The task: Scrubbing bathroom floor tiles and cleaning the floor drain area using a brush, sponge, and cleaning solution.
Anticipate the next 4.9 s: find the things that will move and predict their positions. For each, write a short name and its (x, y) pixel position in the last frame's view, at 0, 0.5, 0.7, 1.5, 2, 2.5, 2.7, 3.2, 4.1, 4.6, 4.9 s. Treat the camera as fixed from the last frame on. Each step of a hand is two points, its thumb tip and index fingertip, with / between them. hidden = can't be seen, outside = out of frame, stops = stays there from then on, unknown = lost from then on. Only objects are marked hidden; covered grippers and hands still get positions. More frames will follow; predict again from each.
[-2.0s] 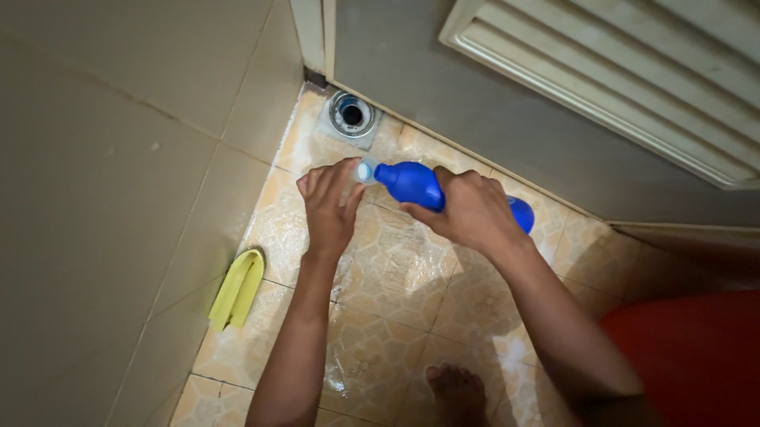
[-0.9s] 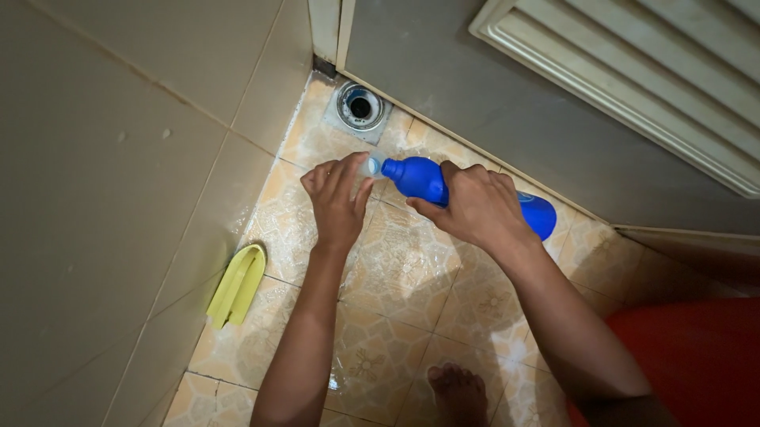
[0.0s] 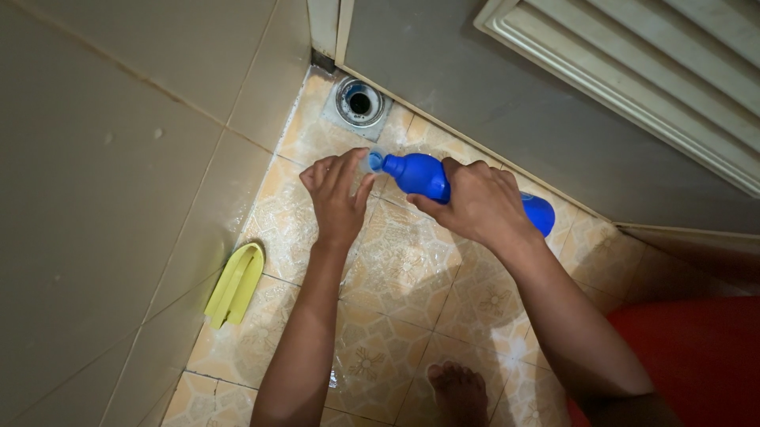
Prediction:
blue cleaner bottle: (443, 183) (445, 183) (444, 184) (476, 182) (480, 182) (481, 180) (479, 184) (467, 197) (437, 205) stops
translucent bottle cap: (373, 160) (374, 159) (375, 154) (333, 103) (366, 102) (327, 128) (316, 69) (342, 167) (357, 191) stops
left hand: (378, 175)/(364, 150) (380, 174)/(366, 149) (381, 169)/(367, 143) (332, 119)/(321, 91) (365, 120)/(358, 91) (339, 138)/(319, 117) (328, 88)/(309, 87) (350, 177)/(333, 161) (359, 208)/(350, 180) stops
right hand: (411, 205)/(449, 191) (412, 204)/(446, 188) (415, 205)/(448, 185) (446, 199)/(469, 182) (448, 198)/(472, 179) (451, 198)/(474, 184) (452, 202)/(472, 187) (439, 216)/(459, 194) (407, 233)/(440, 209) stops

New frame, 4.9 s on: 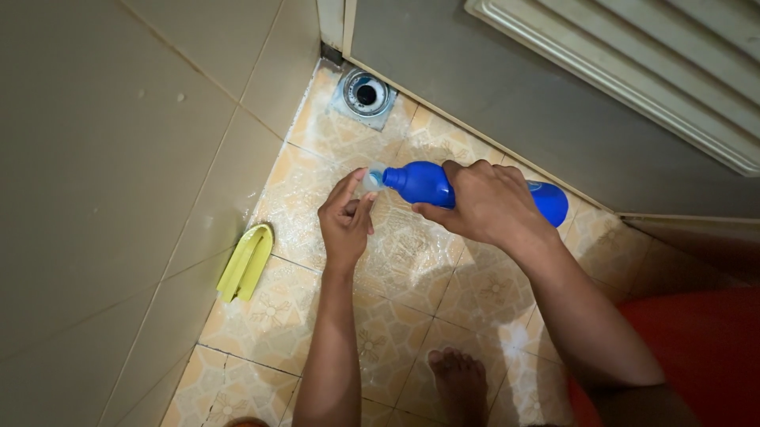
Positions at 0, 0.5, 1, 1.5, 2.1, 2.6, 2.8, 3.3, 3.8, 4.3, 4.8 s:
blue cleaner bottle: (444, 187) (445, 187) (446, 187) (446, 187) (457, 181) (464, 180) (466, 184) (463, 196) (466, 209) (465, 213) (456, 212)
translucent bottle cap: (372, 179) (373, 178) (373, 180) (373, 180) (328, 155) (315, 113) (308, 118) (323, 169) (345, 206) (371, 207) (377, 209)
left hand: (375, 194)/(366, 169) (375, 194)/(366, 170) (376, 195)/(366, 170) (379, 195)/(366, 168) (337, 166)/(318, 152) (324, 124)/(306, 118) (315, 126)/(294, 116) (324, 182)/(311, 170) (352, 219)/(345, 201) (382, 222)/(361, 200) (386, 220)/(365, 203)
right hand: (417, 213)/(451, 192) (417, 215)/(451, 193) (418, 214)/(453, 193) (420, 217)/(451, 194) (429, 205)/(448, 188) (438, 203)/(455, 190) (440, 203)/(457, 192) (439, 218)/(456, 204) (441, 233)/(457, 208) (441, 241)/(461, 216) (431, 246)/(460, 219)

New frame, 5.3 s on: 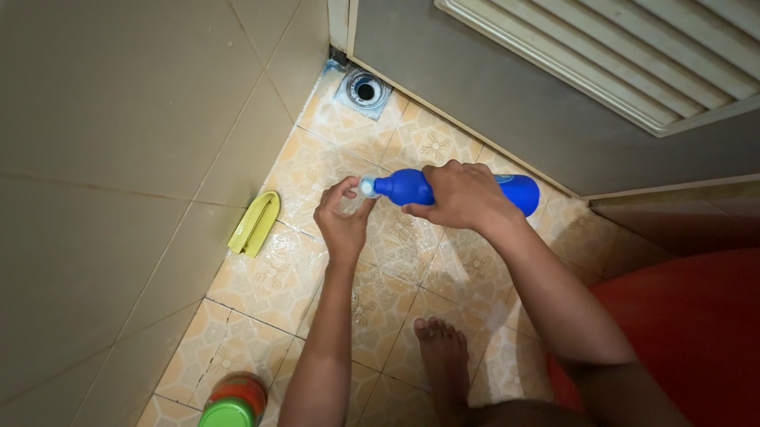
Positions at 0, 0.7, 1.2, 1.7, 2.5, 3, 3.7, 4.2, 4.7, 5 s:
blue cleaner bottle: (427, 189) (428, 189) (430, 189) (483, 163) (492, 156) (494, 153) (490, 156) (494, 151) (488, 151) (460, 153)
translucent bottle cap: (368, 186) (371, 189) (374, 186) (353, 161) (331, 54) (329, 120) (331, 140) (334, 30) (345, 94) (366, 100)
left hand: (374, 199)/(358, 179) (379, 198)/(362, 180) (382, 195)/(364, 177) (364, 174)/(346, 161) (348, 64)/(328, 67) (340, 127)/(321, 120) (336, 151)/(319, 143) (337, 41)/(323, 46) (351, 95)/(336, 90) (367, 105)/(357, 92)
right hand: (404, 214)/(430, 194) (407, 216)/(434, 194) (408, 214)/(430, 198) (489, 167)/(490, 165) (507, 172)/(507, 165) (508, 167)/(508, 159) (499, 163)/(501, 152) (503, 162)/(509, 145) (493, 161)/(500, 143) (453, 162)/(463, 147)

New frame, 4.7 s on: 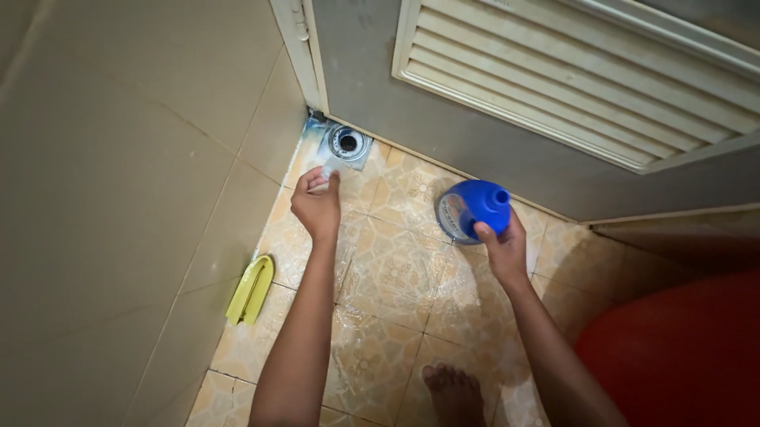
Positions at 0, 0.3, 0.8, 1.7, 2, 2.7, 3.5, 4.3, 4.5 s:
blue cleaner bottle: (473, 210) (444, 216) (414, 237) (418, 232) (423, 233) (426, 237) (507, 219) (475, 232) (475, 232)
translucent bottle cap: (329, 171) (346, 184) (387, 228) (402, 234) (405, 238) (415, 222) (551, 204) (503, 225) (503, 225)
yellow scrub brush: (251, 289) (251, 289) (251, 289) (251, 289) (251, 289) (251, 289) (254, 276) (324, 303) (357, 290)
left hand: (334, 172)/(320, 168) (348, 186)/(337, 174) (385, 227)/(380, 204) (402, 232)/(400, 211) (409, 235)/(413, 219) (406, 233)/(416, 193) (269, 291)/(256, 273) (294, 310)/(283, 278) (259, 308)/(247, 285)
right hand: (479, 222)/(485, 199) (438, 229)/(448, 209) (401, 259)/(419, 243) (403, 251)/(420, 238) (404, 251)/(421, 238) (411, 251)/(423, 235) (518, 226)/(538, 222) (331, 312)/(325, 289) (351, 301)/(351, 272)

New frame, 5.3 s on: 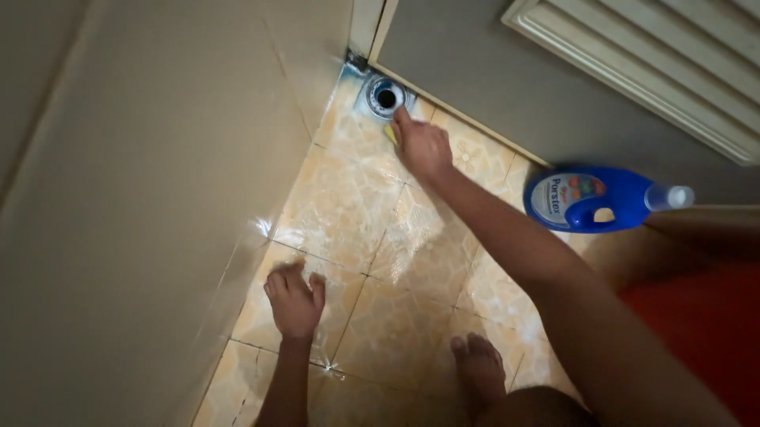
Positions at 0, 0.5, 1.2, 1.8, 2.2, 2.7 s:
yellow scrub brush: (393, 135) (403, 149) (373, 136) (361, 114) (373, 134) (349, 165)
right hand: (394, 132)/(401, 126) (411, 174)/(406, 154) (373, 128)/(374, 109) (359, 118)/(365, 105) (367, 141)/(376, 119) (351, 166)/(359, 147)

